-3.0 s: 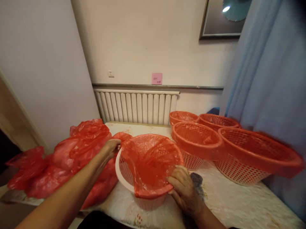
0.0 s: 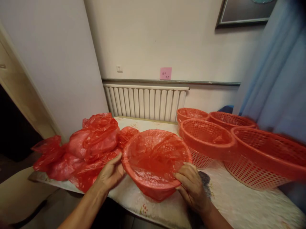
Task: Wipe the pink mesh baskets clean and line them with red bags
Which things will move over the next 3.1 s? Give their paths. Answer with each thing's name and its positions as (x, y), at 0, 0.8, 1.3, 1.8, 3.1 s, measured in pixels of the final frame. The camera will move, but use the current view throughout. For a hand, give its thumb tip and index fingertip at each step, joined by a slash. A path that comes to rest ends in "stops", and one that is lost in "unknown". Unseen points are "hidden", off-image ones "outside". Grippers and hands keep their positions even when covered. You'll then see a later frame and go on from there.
left hand: (125, 156)/(128, 151) (127, 150)/(128, 145) unknown
right hand: (178, 187)/(174, 178) (177, 187)/(174, 178) (178, 187)/(174, 177) (178, 187)/(174, 177) (169, 187)/(167, 182)

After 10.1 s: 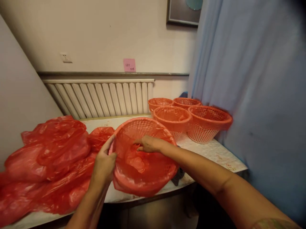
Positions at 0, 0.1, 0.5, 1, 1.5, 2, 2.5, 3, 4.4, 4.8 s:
pink mesh basket: (144, 156) (144, 155) (140, 153) (139, 156) (139, 157) (139, 156) (139, 154) (139, 154) (138, 152) (139, 152)
thin red plastic liner bag: (143, 159) (143, 155) (139, 149) (138, 152) (139, 152) (139, 151) (138, 150) (138, 150) (137, 148) (138, 147)
right hand: (138, 149)/(132, 145) (141, 144)/(135, 140) (141, 172)/(145, 167) (139, 173)/(145, 169) (139, 172)/(147, 169) (139, 172)/(147, 169) (141, 173)/(146, 169) (159, 160)/(161, 157) (143, 171)/(151, 168) (144, 169)/(150, 166)

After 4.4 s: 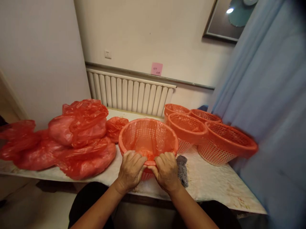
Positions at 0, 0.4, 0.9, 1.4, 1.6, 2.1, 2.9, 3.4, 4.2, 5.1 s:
left hand: (145, 164)/(147, 160) (145, 163)/(147, 160) (145, 163)/(147, 160) (144, 164)/(147, 160) (145, 164)/(147, 160) (145, 164)/(147, 160) (145, 163)/(147, 160) (144, 164)/(147, 161) (139, 158)/(140, 158) (139, 156)/(140, 155)

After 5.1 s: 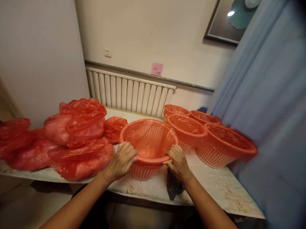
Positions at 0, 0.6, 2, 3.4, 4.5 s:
left hand: (137, 158)/(138, 157) (144, 160)/(145, 160) (140, 158)/(141, 159) (143, 154)/(144, 153) (146, 162)/(146, 162)
right hand: (165, 162)/(166, 158) (168, 158)/(166, 155) (169, 163)/(169, 161) (160, 161)/(162, 162) (153, 165)/(153, 159)

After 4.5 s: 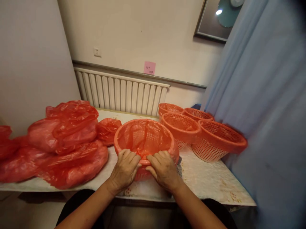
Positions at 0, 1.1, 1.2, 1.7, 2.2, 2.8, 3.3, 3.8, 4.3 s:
right hand: (147, 166)/(148, 159) (159, 160)/(157, 152) (167, 153)/(164, 147) (154, 159)/(159, 161) (153, 159)/(157, 161) (148, 162)/(153, 164) (161, 155)/(162, 157) (164, 154)/(164, 155) (148, 163)/(151, 165)

